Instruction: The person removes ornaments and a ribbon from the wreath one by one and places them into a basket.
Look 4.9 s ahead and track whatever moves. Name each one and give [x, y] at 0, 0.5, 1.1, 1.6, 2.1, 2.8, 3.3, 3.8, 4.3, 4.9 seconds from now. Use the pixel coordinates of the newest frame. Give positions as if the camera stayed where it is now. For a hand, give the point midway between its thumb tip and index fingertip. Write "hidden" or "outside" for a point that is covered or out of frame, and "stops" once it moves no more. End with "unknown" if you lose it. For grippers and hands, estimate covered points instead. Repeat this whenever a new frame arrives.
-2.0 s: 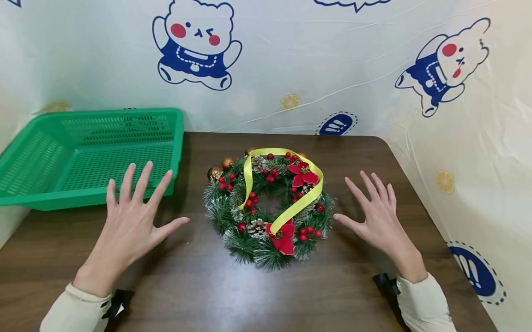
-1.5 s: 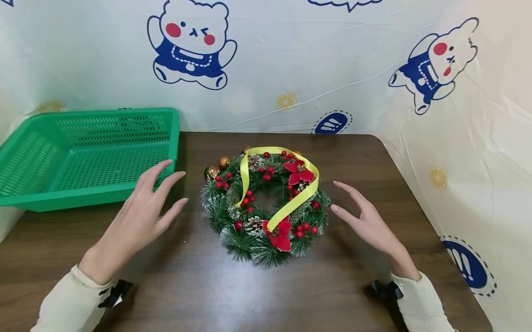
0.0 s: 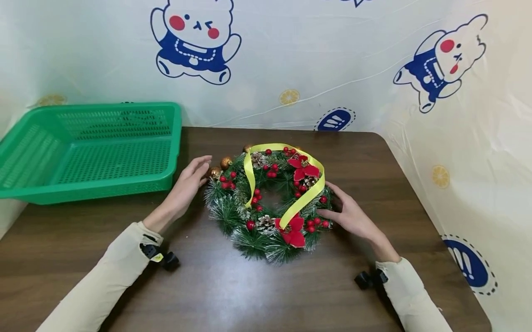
shiny gold ball ornament: [214, 173] [214, 173] [217, 179] [216, 170] [213, 167] [210, 166] [211, 170] [211, 174] [205, 165] [189, 151]
left hand: [201, 158] [200, 160] [209, 174] [209, 169] [208, 164] [206, 160] [206, 166] [207, 171] [199, 161] [181, 144]

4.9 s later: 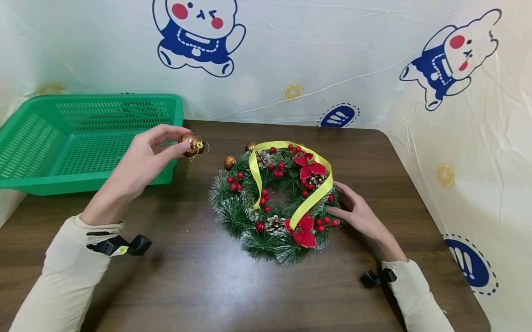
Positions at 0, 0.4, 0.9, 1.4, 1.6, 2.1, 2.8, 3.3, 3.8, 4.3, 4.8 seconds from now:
shiny gold ball ornament: [191, 145] [176, 135] [160, 128] [150, 129] [146, 130] [147, 135] [157, 160] stops
left hand: [182, 137] [165, 129] [149, 123] [140, 124] [138, 125] [142, 131] [142, 133] [142, 129] [151, 130] [175, 129] [189, 128]

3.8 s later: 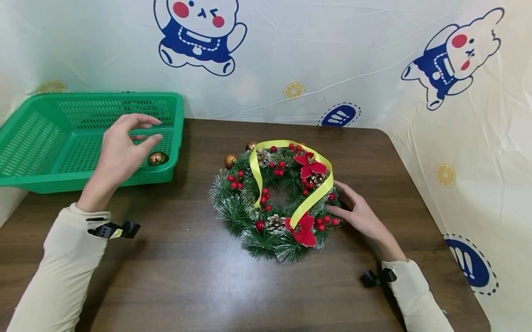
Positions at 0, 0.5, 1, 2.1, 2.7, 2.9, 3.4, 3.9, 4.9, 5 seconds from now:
left hand: [152, 129] [176, 128] [190, 127] [215, 140] [219, 146] [221, 149] [223, 153] [225, 156] [224, 162] [224, 161]

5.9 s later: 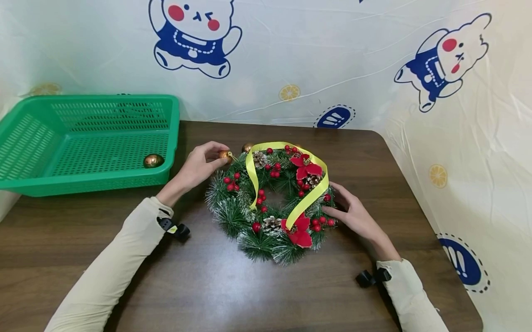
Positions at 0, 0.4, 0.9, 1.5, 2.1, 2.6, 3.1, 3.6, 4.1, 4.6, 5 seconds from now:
matte gold ball ornament: [225, 156] [225, 154] [226, 153] [226, 151] [226, 150] [225, 144] [215, 135] [179, 130] [138, 126] [120, 133] [102, 132]
left hand: [220, 156] [220, 154] [220, 152] [220, 150] [221, 148] [217, 140] [203, 129] [168, 123] [129, 119] [110, 126] [97, 127]

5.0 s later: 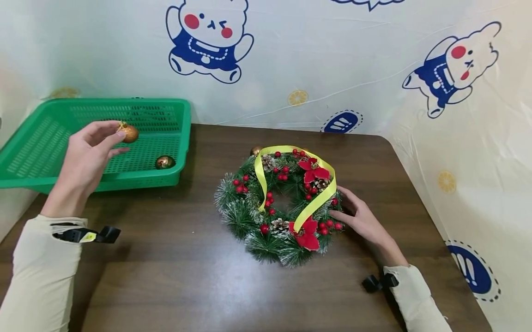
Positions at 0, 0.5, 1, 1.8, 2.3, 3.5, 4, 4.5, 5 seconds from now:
matte gold ball ornament: [128, 134] [118, 136] [141, 163] stops
left hand: [115, 129] [103, 129] [104, 130] [107, 129] [124, 132] [174, 137] [203, 133] [221, 128] [230, 127]

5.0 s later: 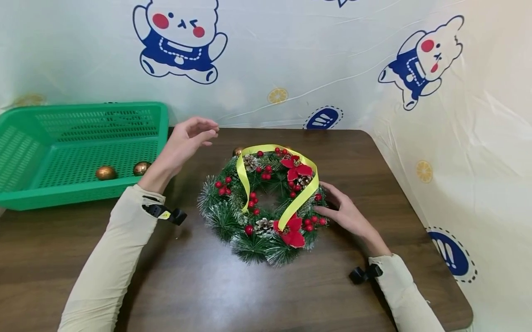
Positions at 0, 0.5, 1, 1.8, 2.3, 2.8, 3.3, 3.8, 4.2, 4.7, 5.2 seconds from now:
shiny gold ball ornament: [238, 152] [238, 152] [238, 152] [237, 152] [235, 150] [231, 144] [230, 143] [228, 133] [225, 126] [226, 120] [206, 124]
left hand: [208, 128] [218, 135] [221, 138] [227, 148] [226, 147] [221, 138] [221, 137] [217, 127] [214, 120] [211, 116] [190, 119]

